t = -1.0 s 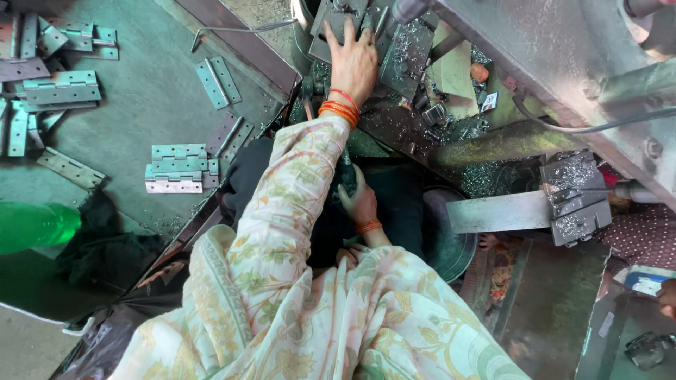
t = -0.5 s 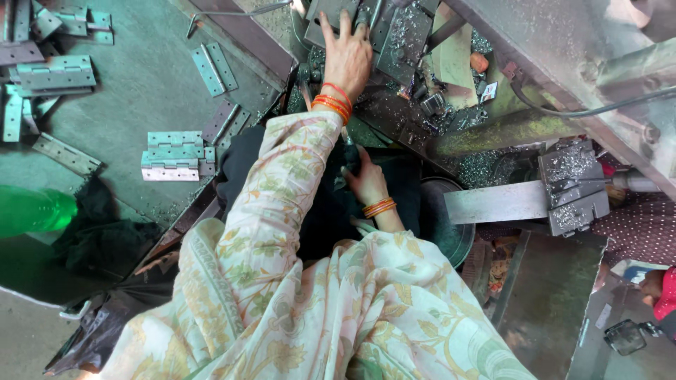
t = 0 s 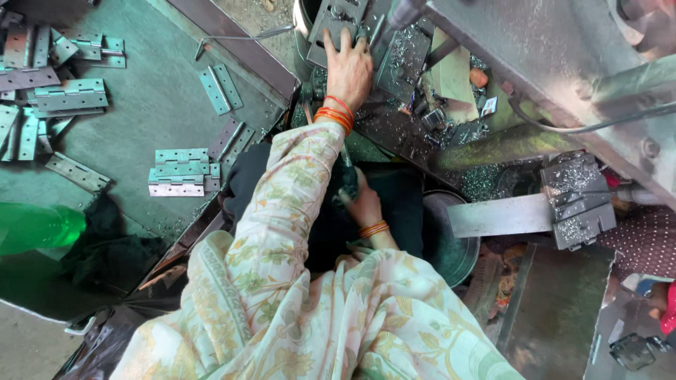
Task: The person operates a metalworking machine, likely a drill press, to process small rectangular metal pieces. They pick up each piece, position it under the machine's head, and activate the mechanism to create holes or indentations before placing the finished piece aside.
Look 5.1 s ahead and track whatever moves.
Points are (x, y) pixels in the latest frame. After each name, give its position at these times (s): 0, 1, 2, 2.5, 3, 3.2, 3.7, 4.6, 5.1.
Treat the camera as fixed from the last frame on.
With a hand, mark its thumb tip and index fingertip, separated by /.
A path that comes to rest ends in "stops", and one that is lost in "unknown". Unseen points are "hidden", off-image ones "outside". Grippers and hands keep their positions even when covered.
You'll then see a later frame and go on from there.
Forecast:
metal lever with black grip: (349, 179) (336, 178) (348, 163) (348, 165) (346, 162) (350, 163) (343, 162) (342, 169) (341, 173)
steel butt hinge: (364, 35) (359, 22) hidden hidden hidden hidden hidden hidden hidden
steel butt hinge: (182, 159) (182, 159) (179, 156) (176, 152) (304, 65) (413, 62) (380, 54) (365, 38) (361, 43)
left hand: (362, 57)/(360, 47) (363, 53)/(361, 38) (185, 154)/(162, 140) (181, 138)/(155, 111) (252, 80)/(262, 47) (342, 80)/(359, 66) (341, 79)/(341, 59) (353, 66)/(352, 50) (352, 65)/(351, 46)
right hand: (340, 190)/(357, 163) (332, 192)/(348, 170) (344, 174)/(357, 157) (342, 175)/(355, 158) (336, 175)/(349, 156) (339, 174)/(353, 156) (332, 178)/(347, 161) (334, 187)/(349, 164) (334, 185)/(350, 160)

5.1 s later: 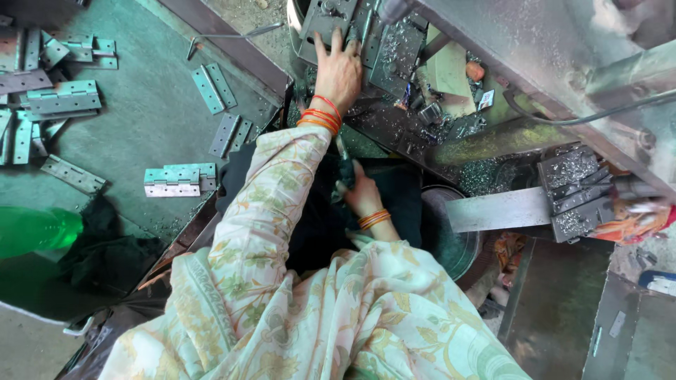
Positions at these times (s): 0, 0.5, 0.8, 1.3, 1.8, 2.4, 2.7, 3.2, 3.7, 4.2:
steel butt hinge: (360, 42) (360, 33) (366, 26) (365, 31) (369, 22) (362, 62) (356, 66) (361, 55) (397, 58) (362, 44)
left hand: (354, 61)/(353, 42) (360, 60)/(361, 37) (358, 44)/(361, 26) (360, 55)/(361, 30) (370, 39)/(370, 20) (358, 63)/(346, 63) (349, 91)/(338, 88) (347, 72)/(349, 58) (365, 54)/(367, 41) (355, 75)/(350, 53)
right hand: (339, 183)/(355, 158) (332, 186)/(348, 166) (343, 186)/(358, 163) (338, 184)/(354, 163) (338, 185)/(353, 165) (342, 179)/(358, 159) (342, 176)/(358, 156) (344, 175)/(359, 155) (403, 81)/(417, 65) (360, 102)/(365, 75)

